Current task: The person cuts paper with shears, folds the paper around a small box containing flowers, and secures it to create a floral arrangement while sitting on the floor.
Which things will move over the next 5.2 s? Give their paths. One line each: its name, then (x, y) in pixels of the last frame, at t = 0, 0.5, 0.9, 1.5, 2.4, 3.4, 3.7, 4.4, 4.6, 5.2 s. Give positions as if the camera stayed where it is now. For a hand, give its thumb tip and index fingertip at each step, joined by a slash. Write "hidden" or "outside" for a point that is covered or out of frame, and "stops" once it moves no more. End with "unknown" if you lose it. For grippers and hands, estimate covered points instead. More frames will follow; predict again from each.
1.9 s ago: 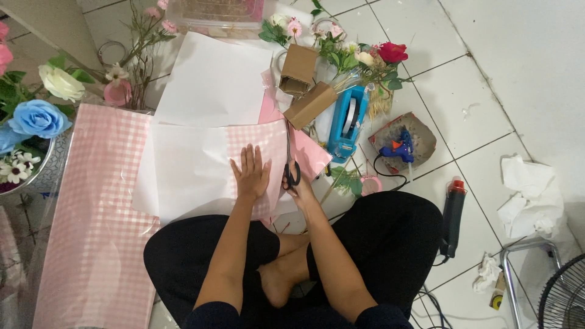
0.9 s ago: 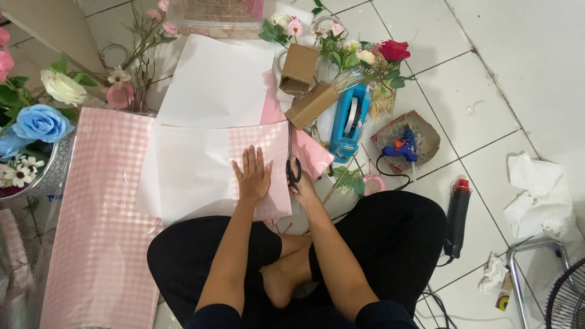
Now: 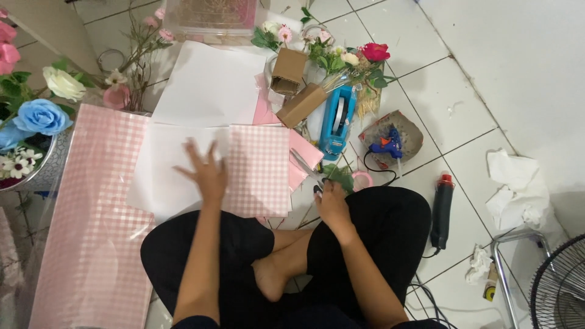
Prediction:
black-handled scissors: (314, 175) (322, 192) stops
small pink gingham sheet with white back: (203, 170) (194, 169) (139, 123) (217, 162) (213, 172) (247, 154) (249, 154) stops
left hand: (222, 159)/(213, 142) (173, 184)/(180, 183) (98, 150)/(111, 138) (179, 217)/(172, 198) (171, 205)/(174, 190) (236, 181)/(217, 169) (233, 180)/(222, 168) (228, 184)/(222, 172) stops
right hand: (316, 193)/(327, 183) (260, 206)/(258, 185) (262, 204)/(262, 187) (274, 175)/(264, 174) (283, 178)/(280, 164) (248, 200)/(240, 185) (254, 199)/(251, 177) (262, 193)/(260, 174) stops

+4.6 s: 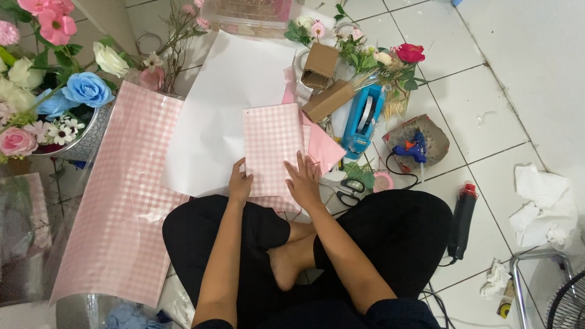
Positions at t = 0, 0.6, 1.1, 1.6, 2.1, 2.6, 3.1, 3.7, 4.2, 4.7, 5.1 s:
left hand: (251, 176)/(244, 160) (249, 174)/(243, 157) (249, 175)/(243, 157) (250, 175)/(243, 158) (247, 177)/(248, 163) (249, 177)/(249, 163) (249, 177)/(249, 164) (247, 179)/(248, 165) (282, 192)/(272, 166) (280, 197)/(271, 169) (279, 197)/(271, 169)
right hand: (287, 181)/(284, 163) (285, 181)/(283, 163) (284, 182)/(283, 163) (283, 183)/(282, 163) (281, 184)/(276, 166) (280, 188)/(275, 169) (280, 189)/(276, 170) (279, 189)/(274, 170) (279, 189)/(274, 171) (279, 189)/(274, 168) (342, 187)/(346, 181)

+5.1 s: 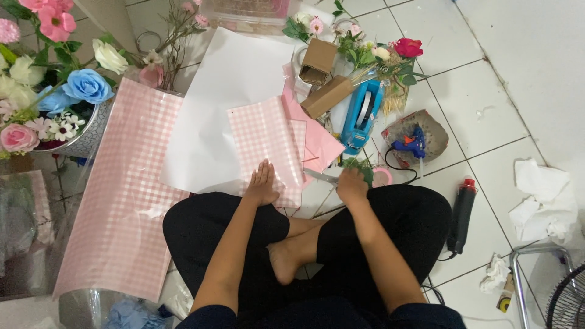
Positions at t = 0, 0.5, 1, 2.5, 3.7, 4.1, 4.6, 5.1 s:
black-handled scissors: (333, 180) (336, 184) (355, 177) (306, 214) (293, 201) (296, 204) (297, 201) (298, 198)
left hand: (279, 194)/(271, 166) (278, 194)/(273, 166) (268, 186)/(273, 169) (289, 203)/(267, 161) stops
right hand: (342, 184)/(346, 177) (350, 186)/(350, 187) (367, 186)/(372, 183) (313, 206)/(291, 231) (295, 199)/(280, 219) (298, 202)/(289, 224) (298, 199)/(289, 220) (299, 194)/(289, 215)

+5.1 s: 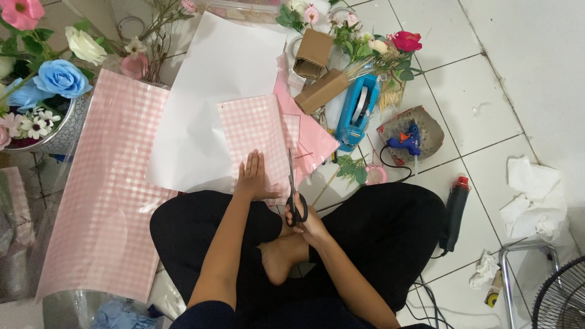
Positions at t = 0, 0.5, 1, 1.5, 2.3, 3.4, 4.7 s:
black-handled scissors: (294, 194) (297, 194) (295, 195) (292, 190) (294, 191) (294, 181) (297, 186)
left hand: (284, 198)/(262, 154) (281, 175)/(262, 154) (262, 162)/(259, 150) (262, 166)/(259, 149) (261, 168)/(259, 150) stops
right hand: (295, 190)/(285, 211) (301, 187)/(288, 208) (298, 191)/(285, 213) (295, 189)/(281, 208) (295, 188)/(287, 210) (293, 179)/(286, 199) (295, 182)/(287, 202)

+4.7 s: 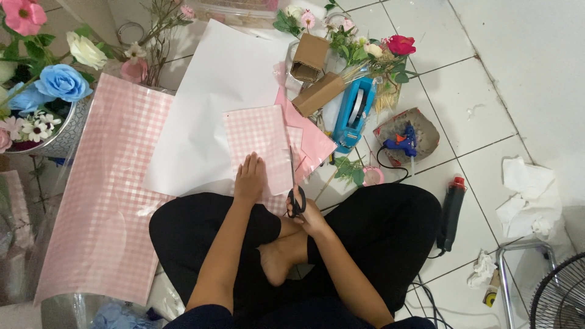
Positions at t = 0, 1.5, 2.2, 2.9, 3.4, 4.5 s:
black-handled scissors: (295, 187) (292, 184) (291, 177) (291, 172) (293, 172) (295, 175)
left hand: (260, 174)/(260, 159) (263, 172)/(257, 152) (262, 171)/(257, 151) (262, 172)/(258, 151) (262, 171)/(258, 152) (260, 156)/(257, 146)
right hand: (294, 183)/(285, 202) (292, 181)/(283, 199) (290, 175)/(281, 193) (291, 168)/(285, 189) stops

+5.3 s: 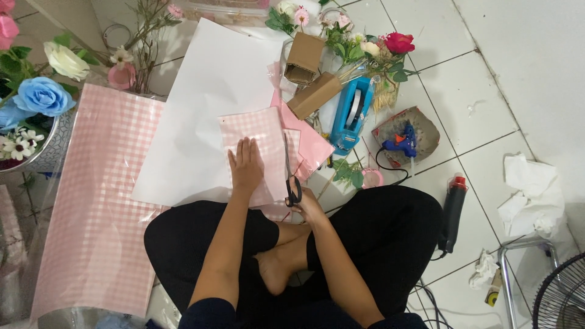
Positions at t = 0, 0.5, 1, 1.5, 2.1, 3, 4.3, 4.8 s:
black-handled scissors: (291, 177) (287, 170) (289, 170) (290, 166) (289, 161) (288, 157) (285, 152) (284, 147)
left hand: (256, 157)/(253, 139) (257, 162)/(254, 140) (258, 160)/(253, 140) (258, 160)/(253, 141) (258, 162)/(253, 141) (260, 167)/(253, 138) (263, 170)/(252, 138) (264, 172)/(252, 139)
right hand: (287, 174)/(287, 193) (287, 168)/(284, 187) (289, 169)/(286, 185) (288, 162)/(286, 182) (286, 157)/(287, 177) (286, 151)/(285, 170) (285, 146)/(282, 163) (284, 145)/(282, 164)

